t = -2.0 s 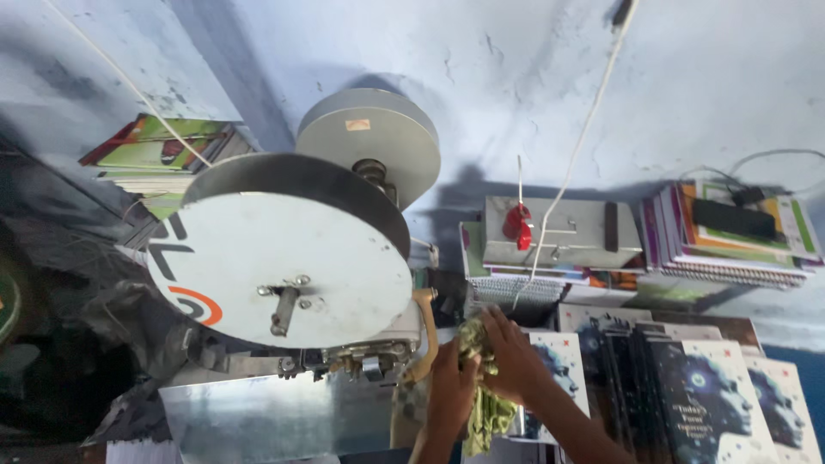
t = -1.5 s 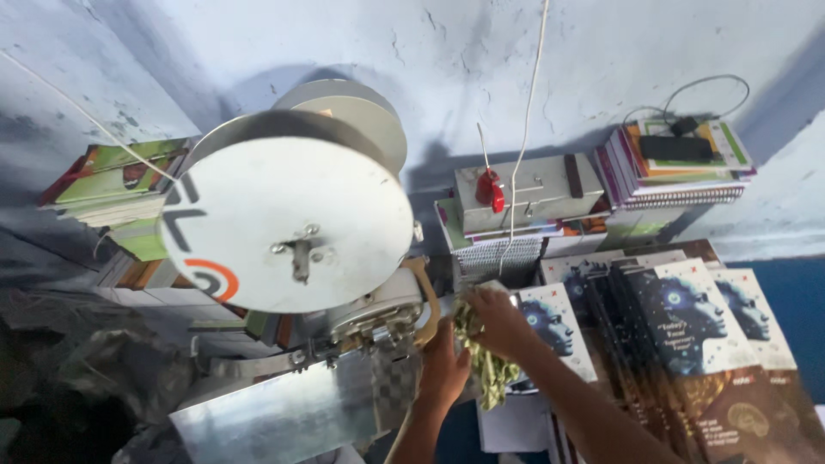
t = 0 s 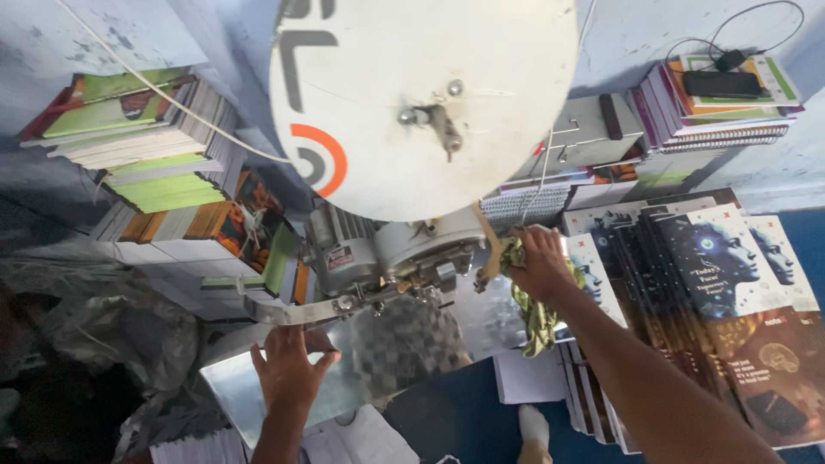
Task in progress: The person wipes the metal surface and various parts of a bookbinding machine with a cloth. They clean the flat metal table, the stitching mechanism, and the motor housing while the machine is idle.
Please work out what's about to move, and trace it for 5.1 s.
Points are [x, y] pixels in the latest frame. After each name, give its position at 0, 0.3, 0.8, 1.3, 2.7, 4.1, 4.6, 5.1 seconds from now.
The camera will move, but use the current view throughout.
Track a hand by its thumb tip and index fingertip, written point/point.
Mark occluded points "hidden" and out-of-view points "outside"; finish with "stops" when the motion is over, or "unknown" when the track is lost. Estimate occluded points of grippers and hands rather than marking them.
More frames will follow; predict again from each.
green patterned cloth: [536, 294] [536, 293] [535, 290] [538, 287] [538, 289] [540, 296] [545, 309] [535, 315]
left hand: [336, 357]/[296, 318] [337, 358]/[299, 320] [336, 354]/[300, 317] [337, 355]/[298, 317] [333, 354]/[294, 314] [330, 357]/[295, 319] [334, 354]/[296, 341] [330, 346]/[302, 343]
right hand: [509, 271]/[513, 229] [508, 269]/[513, 229] [508, 266]/[514, 229] [509, 266]/[515, 230] [506, 264]/[513, 225] [514, 277]/[523, 230] [524, 290]/[536, 243] [510, 292]/[522, 259]

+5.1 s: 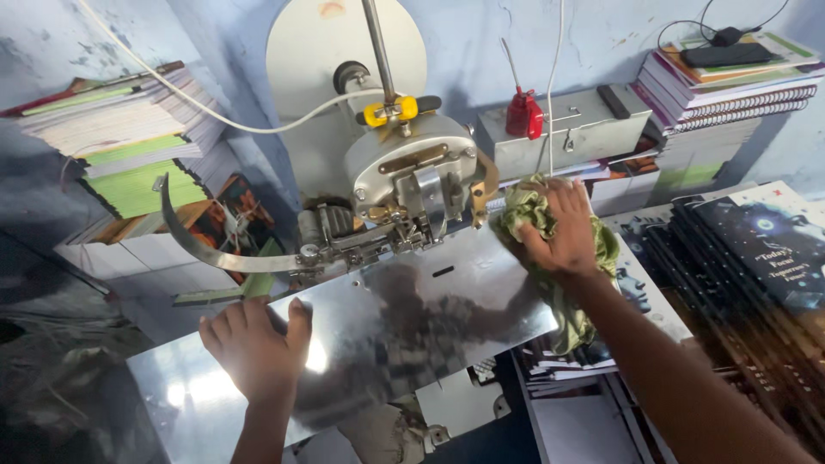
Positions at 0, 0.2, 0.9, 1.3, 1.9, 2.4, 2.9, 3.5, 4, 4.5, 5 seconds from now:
green patterned cloth: [557, 251] [546, 257] [520, 276] [525, 260] [515, 254] [519, 257] [571, 241] [571, 244] [562, 241] [548, 231] [555, 243]
right hand: [520, 225]/[529, 182] [507, 226]/[513, 187] [462, 244]/[473, 209] [464, 228]/[478, 203] [464, 236]/[471, 204] [467, 235]/[480, 208] [541, 202]/[547, 172] [501, 185]/[528, 186] [482, 201]/[493, 199] [479, 209]/[484, 188] [504, 225]/[507, 186]

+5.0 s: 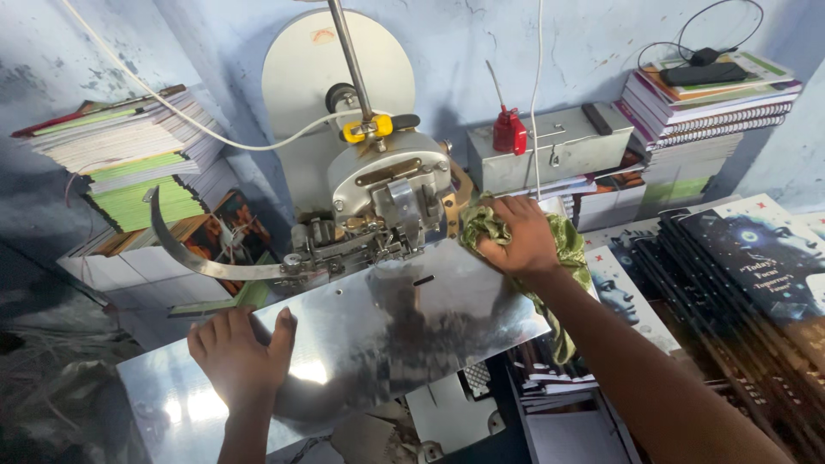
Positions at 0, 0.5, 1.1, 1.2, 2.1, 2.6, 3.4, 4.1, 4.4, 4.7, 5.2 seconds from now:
green patterned cloth: [531, 258] [538, 261] [547, 268] [549, 268] [528, 277] [519, 279] [537, 301] [532, 299] [521, 302] [512, 300] [470, 288]
left hand: [287, 316]/[249, 309] [284, 318]/[242, 306] [315, 317]/[269, 300] [322, 320]/[278, 302] [366, 327]/[316, 312] [539, 349]/[492, 295] [495, 318]/[489, 300] [488, 319]/[473, 299] [482, 328]/[470, 298] [509, 346]/[491, 313] [488, 345]/[450, 310]
right hand: [481, 241]/[484, 203] [493, 225]/[507, 192] [528, 212]/[544, 175] [529, 218]/[535, 177] [503, 241]/[509, 205] [500, 249]/[504, 207] [533, 276]/[550, 238] [513, 329]/[550, 251] [498, 334]/[537, 263] [497, 325]/[530, 266] [461, 309]/[482, 257]

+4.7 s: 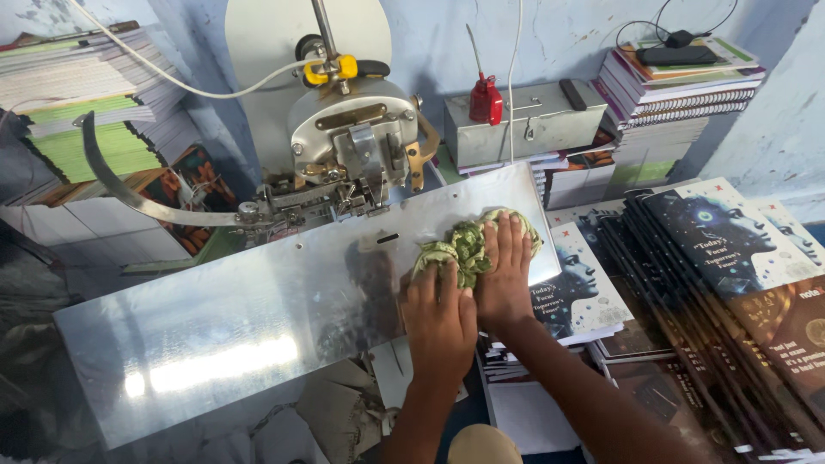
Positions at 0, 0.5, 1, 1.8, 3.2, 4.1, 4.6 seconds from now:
green patterned cloth: [473, 251] [432, 240] [405, 234] [385, 236] [404, 267] [411, 269] [387, 281]
left hand: [467, 292]/[451, 261] [447, 293]/[411, 259] [420, 284]/[384, 253] [395, 284]/[360, 256] [422, 317]/[388, 294] [438, 310]/[390, 281] [419, 272]/[364, 253]
right hand: [459, 279]/[493, 221] [424, 263]/[446, 211] [391, 256]/[414, 196] [369, 262]/[389, 202] [403, 295]/[406, 240] [407, 297]/[413, 247] [395, 309]/[403, 251]

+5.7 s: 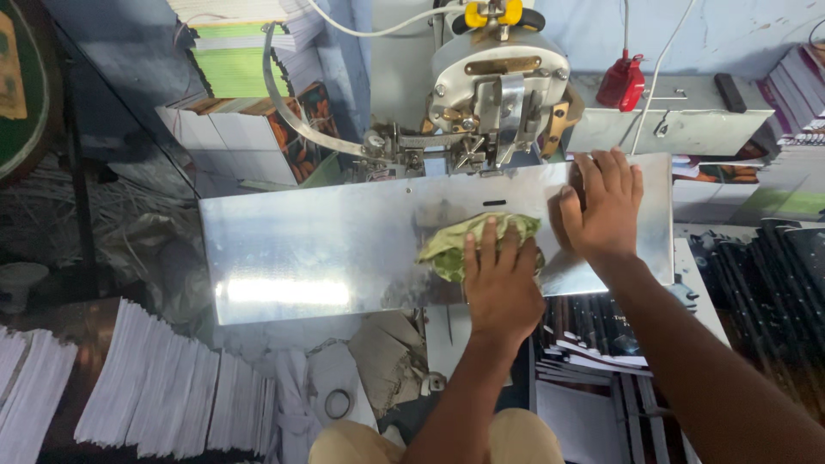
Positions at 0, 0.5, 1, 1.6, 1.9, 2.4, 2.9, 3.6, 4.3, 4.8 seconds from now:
green patterned cloth: [477, 247] [471, 265] [440, 263] [419, 266] [408, 266] [397, 269] [393, 269] [392, 268] [378, 271] [364, 274]
left hand: [527, 271]/[530, 235] [528, 266]/[503, 226] [490, 263]/[459, 222] [467, 264]/[437, 223] [455, 264]/[425, 224] [443, 266]/[412, 227] [440, 264]/[410, 226] [439, 266]/[410, 229] [425, 264]/[398, 231] [409, 265]/[379, 234]

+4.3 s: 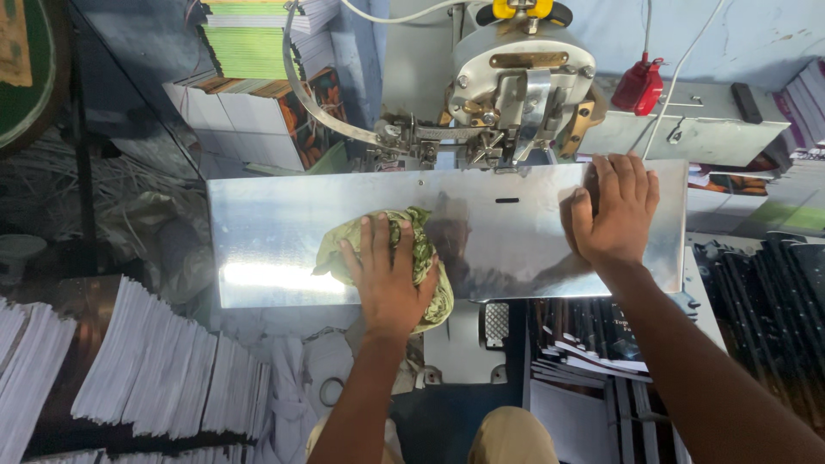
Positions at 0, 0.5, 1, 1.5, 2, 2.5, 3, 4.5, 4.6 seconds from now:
green patterned cloth: [385, 264] [371, 266] [361, 265] [349, 265] [343, 265] [335, 265] [323, 266] [290, 270] [287, 270]
left hand: [433, 260]/[408, 225] [417, 260]/[389, 227] [407, 259]/[379, 226] [394, 259]/[368, 227] [389, 260]/[363, 227] [382, 258]/[355, 225] [368, 257]/[343, 227] [332, 256]/[302, 230] [329, 256]/[299, 230]
right hand: [581, 194]/[599, 157] [581, 194]/[599, 156] [580, 193]/[598, 155] [579, 192]/[597, 155] [569, 194]/[604, 157] [564, 195]/[603, 159] stops

